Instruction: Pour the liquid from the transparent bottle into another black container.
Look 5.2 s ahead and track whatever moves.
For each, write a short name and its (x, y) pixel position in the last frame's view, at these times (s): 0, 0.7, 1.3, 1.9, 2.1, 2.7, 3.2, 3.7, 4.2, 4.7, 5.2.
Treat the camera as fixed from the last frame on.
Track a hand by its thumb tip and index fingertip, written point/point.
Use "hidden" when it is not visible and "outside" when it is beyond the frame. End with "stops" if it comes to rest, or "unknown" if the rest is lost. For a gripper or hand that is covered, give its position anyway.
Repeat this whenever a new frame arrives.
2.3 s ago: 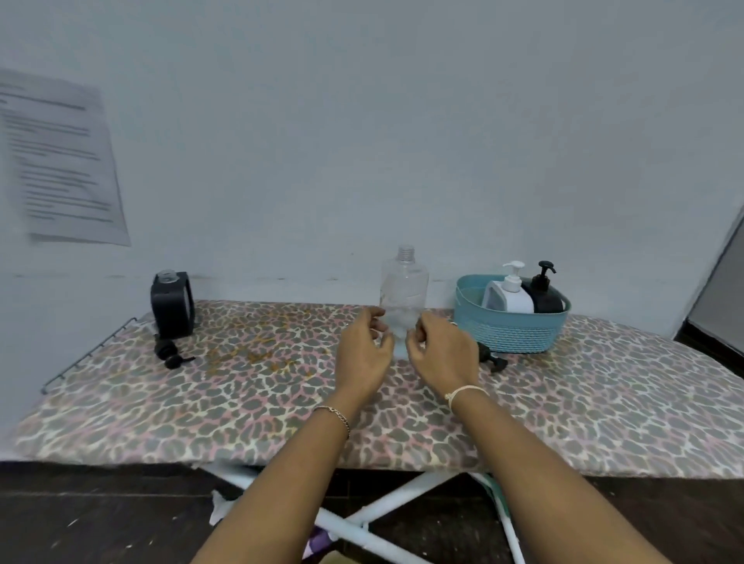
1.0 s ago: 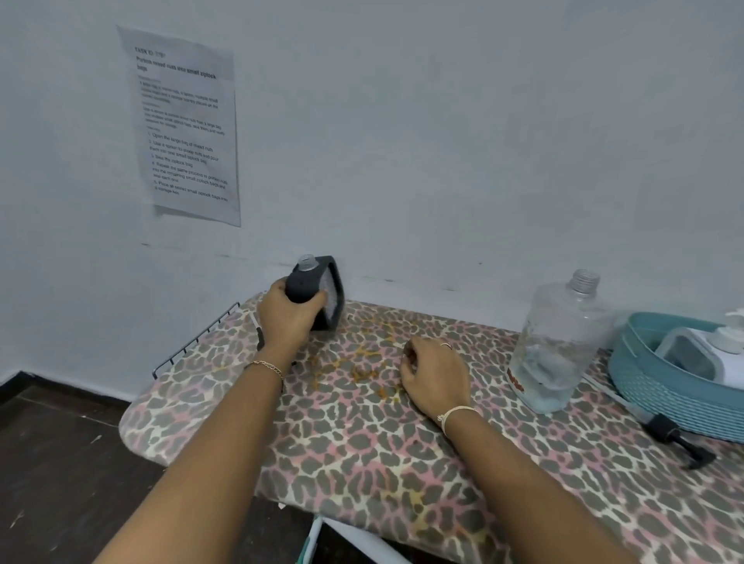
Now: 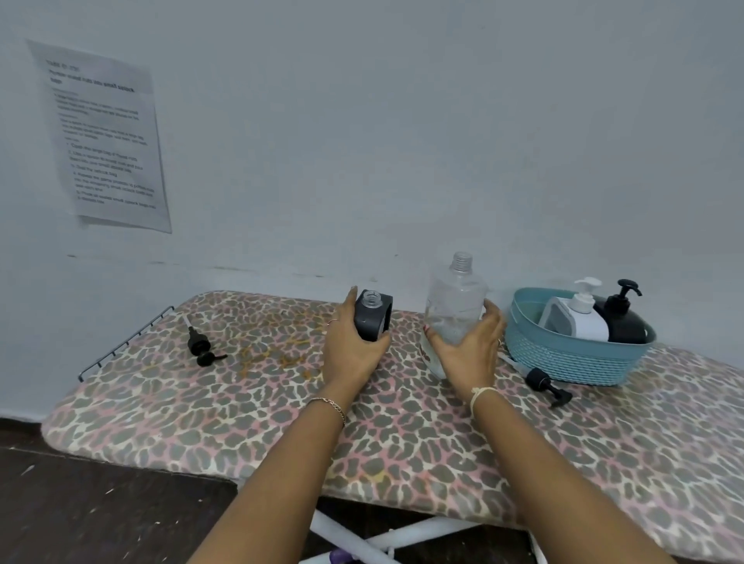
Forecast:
black square container with clear window: (372, 317) (361, 319) (361, 322) (360, 324) (361, 324) (361, 325) (361, 327) (362, 328) stops
transparent plastic bottle: (453, 312) (439, 306) (432, 305) (438, 301) (439, 299) (439, 295) stops
left hand: (391, 331)/(352, 287) (377, 336)/(348, 299) (375, 345)/(352, 316) (374, 348)/(352, 318) (375, 351)/(353, 317) (375, 351)/(352, 317) (372, 362)/(352, 321) (369, 363)/(349, 321) (367, 365)/(346, 321) stops
right hand: (427, 328)/(483, 302) (432, 320)/(437, 276) (440, 322)/(423, 272) (445, 314)/(420, 268) (445, 311)/(419, 266) (446, 303)/(418, 263) (442, 299)/(416, 262) (440, 297)/(416, 261) stops

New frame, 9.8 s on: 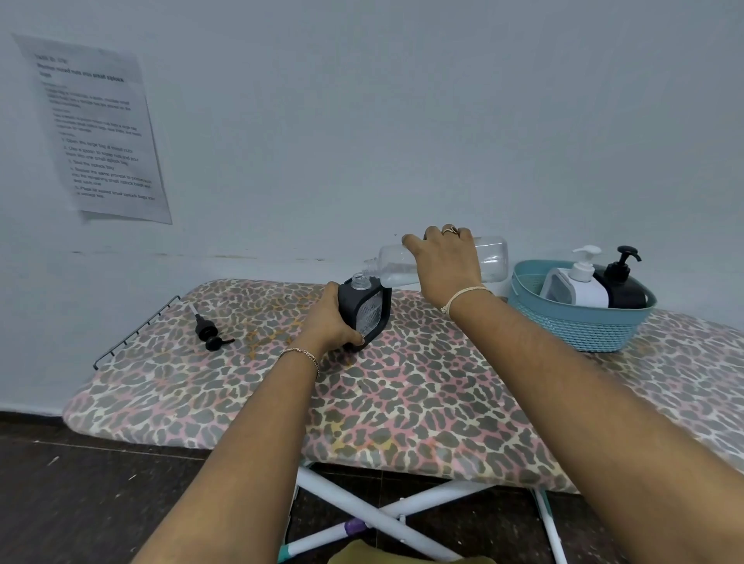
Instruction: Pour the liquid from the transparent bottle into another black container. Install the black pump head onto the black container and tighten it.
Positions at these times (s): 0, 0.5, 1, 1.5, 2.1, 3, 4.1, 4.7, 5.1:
transparent plastic bottle: (436, 263) (432, 256) (436, 265) (441, 282) (452, 286) stops
black pump head: (208, 334) (208, 334) (208, 334) (208, 334) (208, 334) (208, 334) (225, 319) (279, 243) (317, 230)
left hand: (364, 345)/(347, 301) (364, 344)/(347, 301) (364, 345)/(346, 301) (364, 341)/(347, 300) (362, 339)/(345, 299) (310, 316)/(274, 293) (230, 330)/(226, 329) (258, 229)/(243, 229) (300, 206)/(298, 204)
right hand: (433, 268)/(412, 241) (430, 261)/(407, 234) (433, 272)/(414, 242) (424, 292)/(446, 262) (429, 288)/(470, 273) (364, 332)/(405, 286) (326, 342)/(382, 311) (329, 339)/(383, 311) (332, 339)/(384, 311)

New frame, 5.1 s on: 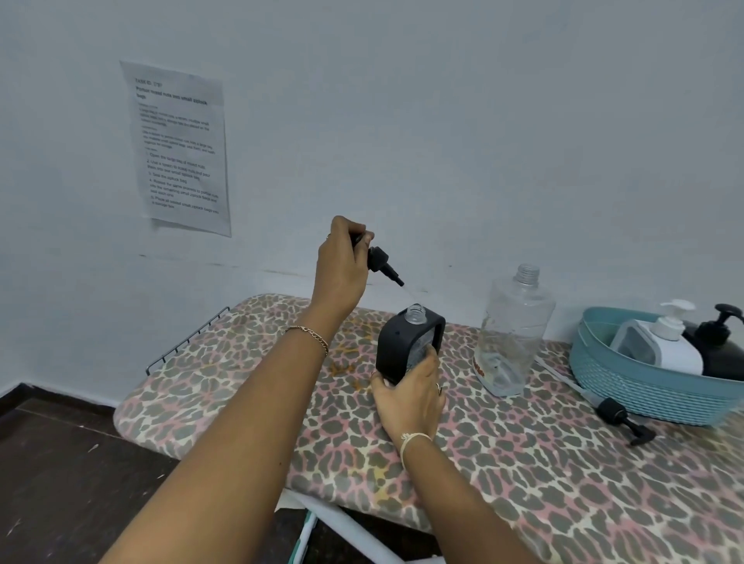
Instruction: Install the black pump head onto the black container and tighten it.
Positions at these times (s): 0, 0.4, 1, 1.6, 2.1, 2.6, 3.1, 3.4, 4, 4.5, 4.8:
black square container with clear window: (409, 344) (411, 345) (410, 345) (411, 347) (410, 348) (402, 354) (411, 373) stops
black pump head: (375, 258) (387, 247) (411, 267) (423, 299) (417, 300) (395, 304) (409, 318) (413, 319) stops
left hand: (362, 233)/(361, 232) (375, 222)/(378, 218) (406, 244)/(412, 242) (435, 295)/(423, 275) (434, 309)/(415, 296) (405, 316)/(399, 306) (427, 337)/(419, 314) (434, 330)/(400, 326) (436, 324)/(414, 328) (435, 331)/(414, 324) (448, 331)/(412, 327)
right hand: (378, 372)/(435, 348) (378, 371)/(434, 347) (378, 371)/(435, 347) (378, 371)/(435, 346) (374, 361)/(427, 344) (380, 369)/(410, 356) (426, 380)/(432, 344) (423, 396)/(429, 368) stops

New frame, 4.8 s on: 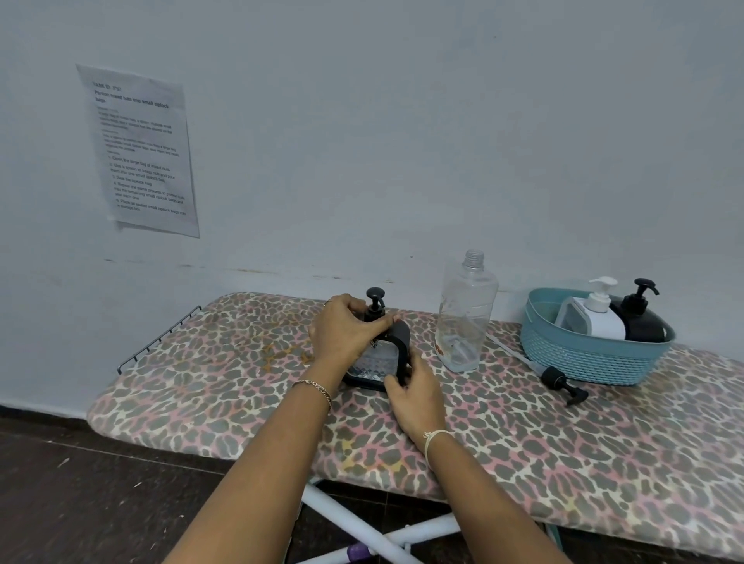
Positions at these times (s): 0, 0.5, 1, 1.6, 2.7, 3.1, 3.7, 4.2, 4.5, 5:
black square container with clear window: (378, 355) (374, 354) (374, 354) (375, 354) (375, 353) (381, 358) (483, 374) (583, 309) (593, 286) (586, 293)
black pump head: (375, 305) (375, 304) (375, 304) (376, 304) (375, 304) (375, 308) (464, 318) (569, 255) (583, 232) (585, 244)
left hand: (403, 311)/(372, 311) (394, 321)/(379, 316) (393, 316)/(371, 316) (399, 319)/(370, 318) (392, 317)/(372, 313) (391, 317)/(375, 309) (491, 337)/(469, 322) (592, 269)/(573, 265) (604, 245)/(584, 241) (603, 258)/(584, 253)
right hand: (388, 374)/(393, 354) (389, 377)/(401, 347) (390, 375)/(393, 348) (391, 374)/(395, 349) (389, 375)/(394, 346) (375, 371)/(406, 353) (456, 374)/(491, 368) (551, 314)/(591, 304) (571, 288)/(610, 268) (567, 294)/(605, 271)

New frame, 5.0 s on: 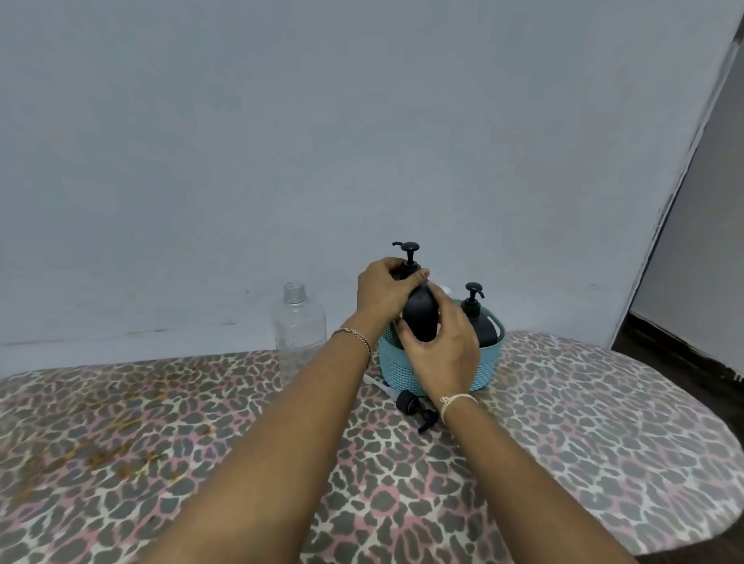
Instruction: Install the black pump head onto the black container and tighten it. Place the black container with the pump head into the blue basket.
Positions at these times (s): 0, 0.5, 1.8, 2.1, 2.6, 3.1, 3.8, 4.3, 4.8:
black square container with clear window: (418, 309) (416, 329) (415, 338) (416, 338) (413, 336) (414, 332) (416, 331) (410, 334) (410, 334)
black pump head: (409, 258) (406, 288) (410, 299) stops
left hand: (428, 270)/(414, 266) (425, 294)/(408, 294) (423, 305)/(407, 304) (422, 309)/(408, 305) (408, 335)/(401, 317) (440, 344)/(395, 317) (445, 346)/(396, 316) (405, 355)/(368, 323) (384, 442)/(364, 411)
right hand: (398, 315)/(430, 284) (401, 336)/(423, 317) (409, 343)/(422, 330) (409, 345)/(422, 331) (440, 337)/(451, 319) (466, 312)/(477, 315) (467, 316)/(485, 314) (482, 352)/(502, 354) (392, 413)/(421, 404)

